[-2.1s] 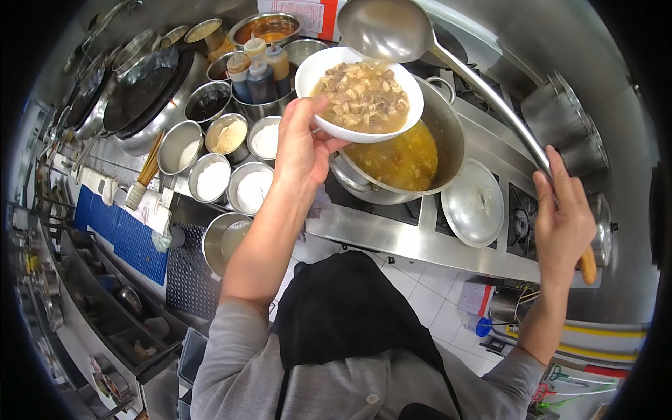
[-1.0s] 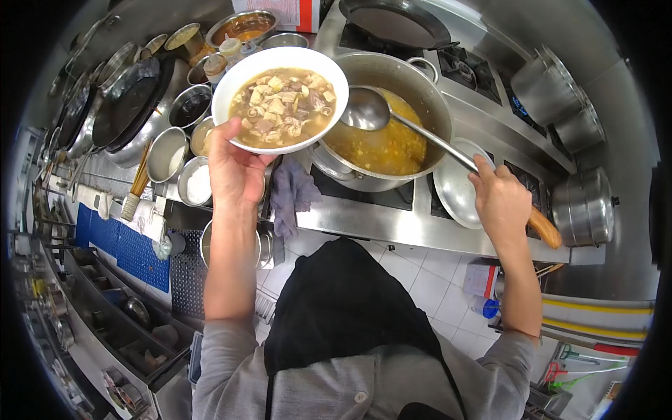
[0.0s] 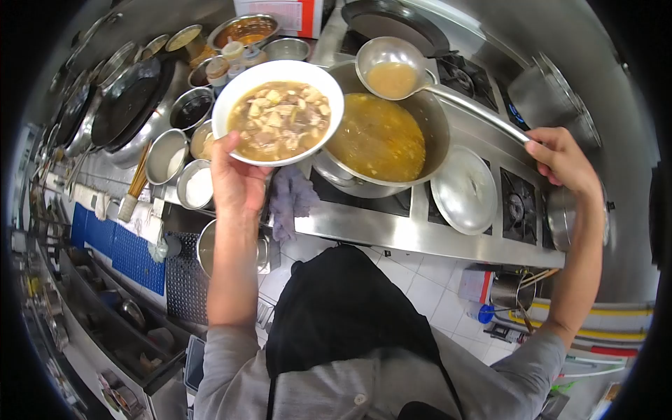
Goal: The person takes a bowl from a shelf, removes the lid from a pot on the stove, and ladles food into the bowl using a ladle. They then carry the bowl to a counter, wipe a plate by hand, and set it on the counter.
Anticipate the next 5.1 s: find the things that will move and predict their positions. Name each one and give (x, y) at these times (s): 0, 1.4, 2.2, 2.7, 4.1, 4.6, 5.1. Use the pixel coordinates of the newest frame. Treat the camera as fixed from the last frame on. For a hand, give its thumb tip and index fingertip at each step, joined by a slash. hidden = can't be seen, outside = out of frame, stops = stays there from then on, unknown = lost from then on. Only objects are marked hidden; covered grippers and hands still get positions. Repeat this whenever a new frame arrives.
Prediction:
white soup bowl: (278, 113) (237, 132) (209, 178) (184, 220) (87, 286) (79, 289) (60, 284)
long steel ladle with wooden handle: (462, 102) (432, 122) (447, 134) (419, 86) (155, 162) stops
left hand: (234, 133)/(247, 119) (192, 155)/(213, 136) (167, 213)/(179, 185) (156, 262)/(167, 231) (83, 310)/(88, 293) (77, 308)/(80, 294) (57, 297)/(60, 288)
right hand: (526, 145)/(524, 146) (454, 205)/(448, 216) (477, 187)/(488, 186) (425, 202)/(407, 161) (144, 193)/(152, 183) (75, 279)/(82, 273) (58, 277)/(63, 271)

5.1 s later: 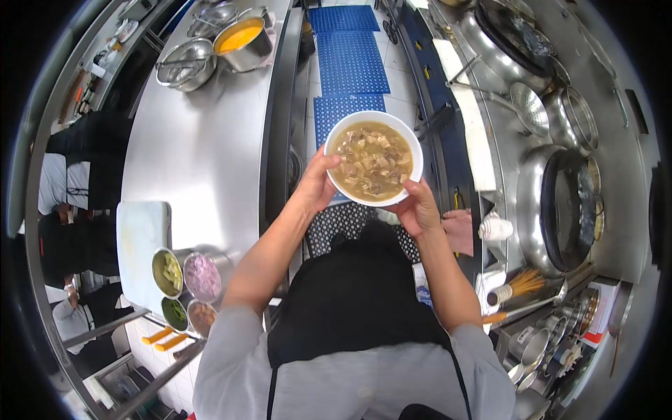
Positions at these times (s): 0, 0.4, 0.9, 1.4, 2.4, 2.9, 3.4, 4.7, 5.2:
white soup bowl: (373, 159) (349, 59) (324, 36) (285, 47) hidden hidden hidden hidden hidden
left hand: (339, 156)/(347, 138) (303, 77)/(295, 69) (286, 85)/(275, 68) (286, 88)/(275, 71) (283, 82)/(274, 66) (301, 255)/(298, 247) (371, 302)/(365, 304) outside outside
right hand: (407, 179)/(401, 162) (373, 67)/(372, 63) (339, 39)/(339, 38) (296, 47)/(297, 46) (319, 110)/(322, 113) (314, 156)/(319, 153) (298, 273)/(299, 279) outside outside

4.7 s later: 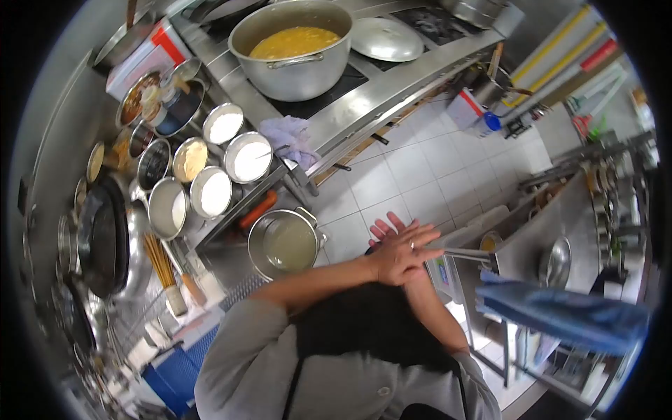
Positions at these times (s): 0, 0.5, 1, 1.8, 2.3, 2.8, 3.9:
round metal pot lid: (385, 40) (385, 40) (381, 36) outside (302, 23) (291, 28) hidden
left hand: (423, 276)/(441, 249) (384, 176)/(377, 161) (382, 130)/(380, 120) (393, 119)/(385, 109) (387, 120)/(378, 105) (385, 122)/(376, 108) (546, 134)/(546, 136)
right hand: (417, 219)/(398, 212) (403, 105)/(401, 116) (390, 32)/(391, 30) outside (300, 2)/outside (289, 10)/(289, 5) (539, 127)/(534, 122)

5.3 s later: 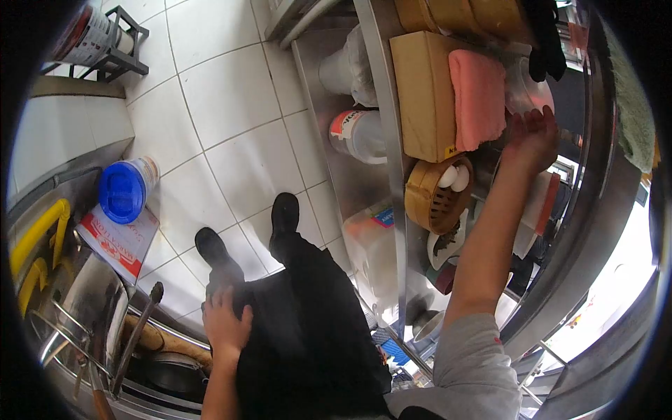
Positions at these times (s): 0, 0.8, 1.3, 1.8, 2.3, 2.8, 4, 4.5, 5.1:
small white plate: hidden hidden hidden hidden hidden (415, 415) outside outside (445, 406)
left hand: (245, 308)/(228, 288) (213, 244)/(199, 232) (223, 208)/(210, 196) (226, 212)/(212, 200) (221, 234)/(210, 221) (303, 408)/(291, 406) outside outside/(453, 414) (436, 417)/(438, 417)
right hand: (546, 118)/(544, 106) (557, 69)/(558, 78) (543, 71)/(547, 70) (534, 70)/(539, 68) (543, 106)/(547, 108) outside outside outside (436, 413)/(434, 408)

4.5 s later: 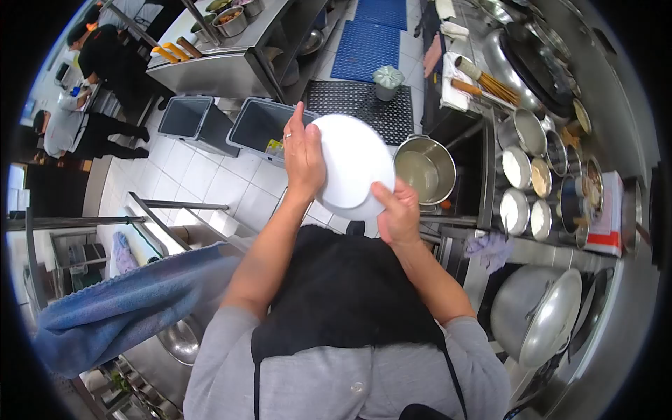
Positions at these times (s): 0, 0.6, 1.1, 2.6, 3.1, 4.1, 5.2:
small white plate: (351, 166) (332, 64) (348, 10) outside outside outside hidden
left hand: (314, 126)/(302, 105) (370, 80)/(375, 54) (331, 10)/(320, 10) outside outside outside outside
right hand: (376, 186)/(369, 173) (366, 69)/(363, 69) (362, 5)/(359, 5) outside outside (391, 1)/(391, 5) outside

